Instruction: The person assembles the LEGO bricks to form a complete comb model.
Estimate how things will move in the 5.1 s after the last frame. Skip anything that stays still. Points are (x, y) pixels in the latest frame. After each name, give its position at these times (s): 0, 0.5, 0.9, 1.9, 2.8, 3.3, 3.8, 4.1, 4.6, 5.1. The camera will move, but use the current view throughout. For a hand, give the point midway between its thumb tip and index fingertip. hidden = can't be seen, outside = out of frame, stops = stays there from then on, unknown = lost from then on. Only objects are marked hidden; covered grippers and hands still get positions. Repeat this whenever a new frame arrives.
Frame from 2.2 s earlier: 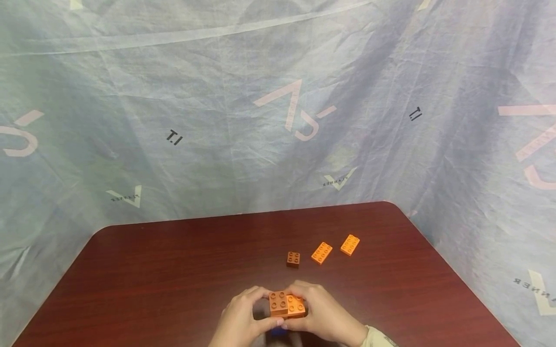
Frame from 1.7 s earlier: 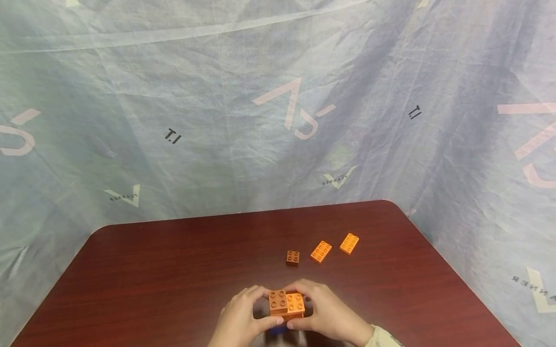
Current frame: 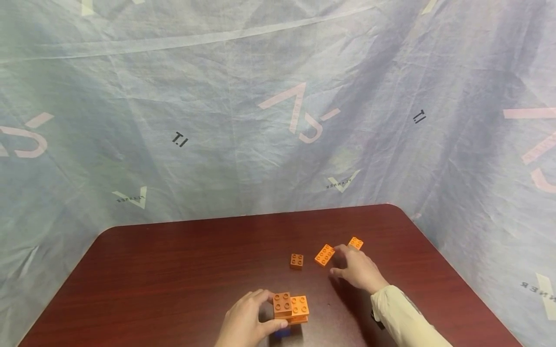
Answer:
orange 2x4 LEGO plate: (325, 254) (325, 254) (325, 254) (323, 259) (325, 263) (322, 267) (313, 272) (305, 279) (294, 295) (293, 298)
right hand: (334, 263) (333, 260) (330, 258) (326, 263) (328, 268) (325, 269) (315, 275) (307, 283) (296, 297) (291, 300)

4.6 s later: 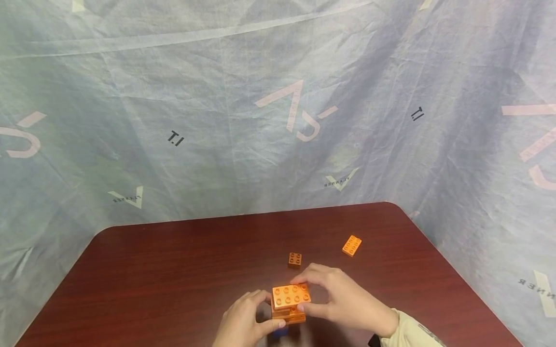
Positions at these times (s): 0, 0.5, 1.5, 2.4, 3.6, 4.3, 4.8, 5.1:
right hand: (293, 298) (289, 300) (282, 300) (282, 300) (281, 302) (284, 301) (285, 299) (293, 293)

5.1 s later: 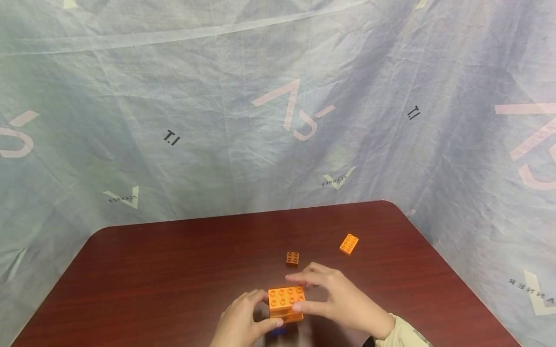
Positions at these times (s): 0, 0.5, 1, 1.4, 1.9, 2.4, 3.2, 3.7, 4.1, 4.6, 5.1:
right hand: (290, 293) (305, 262) (304, 259) (300, 261) (297, 260) (290, 261) (294, 264) stops

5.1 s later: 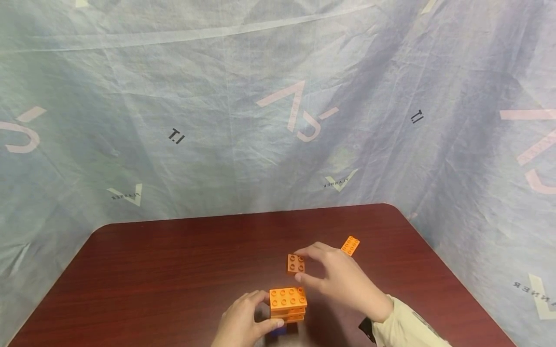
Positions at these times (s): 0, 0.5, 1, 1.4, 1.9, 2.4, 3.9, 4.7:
brown 2x2 LEGO brick: (295, 264) (286, 281) (281, 289) (280, 293) stops
right hand: (295, 267) (284, 285) (281, 294) (282, 297) (282, 298) (285, 300) (279, 301) (317, 282)

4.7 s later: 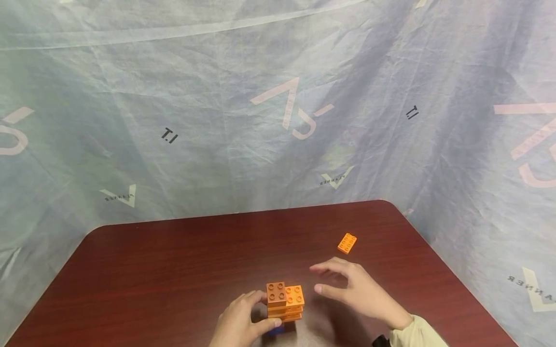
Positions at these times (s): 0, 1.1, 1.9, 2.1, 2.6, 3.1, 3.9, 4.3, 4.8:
orange 2x4 LEGO plate: (347, 243) (347, 243) (347, 243) (347, 243) (346, 243) (343, 244) (342, 245) (341, 246) (332, 244)
right hand: (313, 280) (353, 249) (356, 242) (355, 242) (353, 242) (350, 248) (347, 251) (345, 252) (337, 247)

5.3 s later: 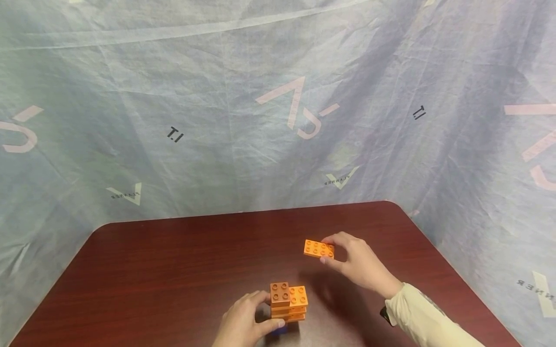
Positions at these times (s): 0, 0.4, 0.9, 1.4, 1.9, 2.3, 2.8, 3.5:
orange 2x4 LEGO plate: (319, 250) (304, 258) (295, 275) (291, 288) stops
right hand: (322, 253) (306, 261) (297, 278) (289, 289) (289, 292) stops

